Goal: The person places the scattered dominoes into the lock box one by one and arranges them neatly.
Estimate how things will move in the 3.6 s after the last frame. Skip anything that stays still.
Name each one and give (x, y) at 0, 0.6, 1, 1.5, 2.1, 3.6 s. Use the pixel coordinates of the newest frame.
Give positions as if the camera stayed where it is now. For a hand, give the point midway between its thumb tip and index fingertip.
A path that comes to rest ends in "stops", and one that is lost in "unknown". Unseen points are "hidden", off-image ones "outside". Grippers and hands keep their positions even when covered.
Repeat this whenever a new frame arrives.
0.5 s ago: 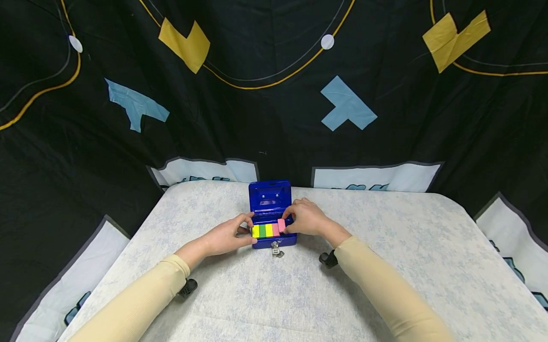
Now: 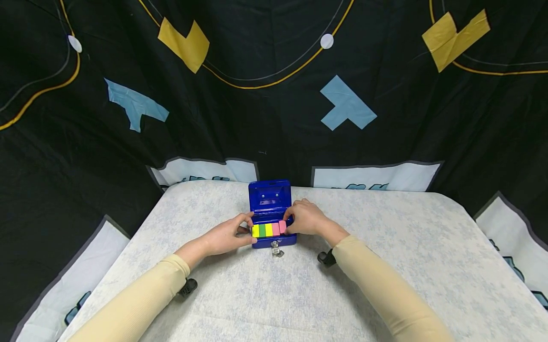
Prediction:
right hand: (279, 227) (280, 228) (279, 228) (279, 229) (279, 228) (294, 216)

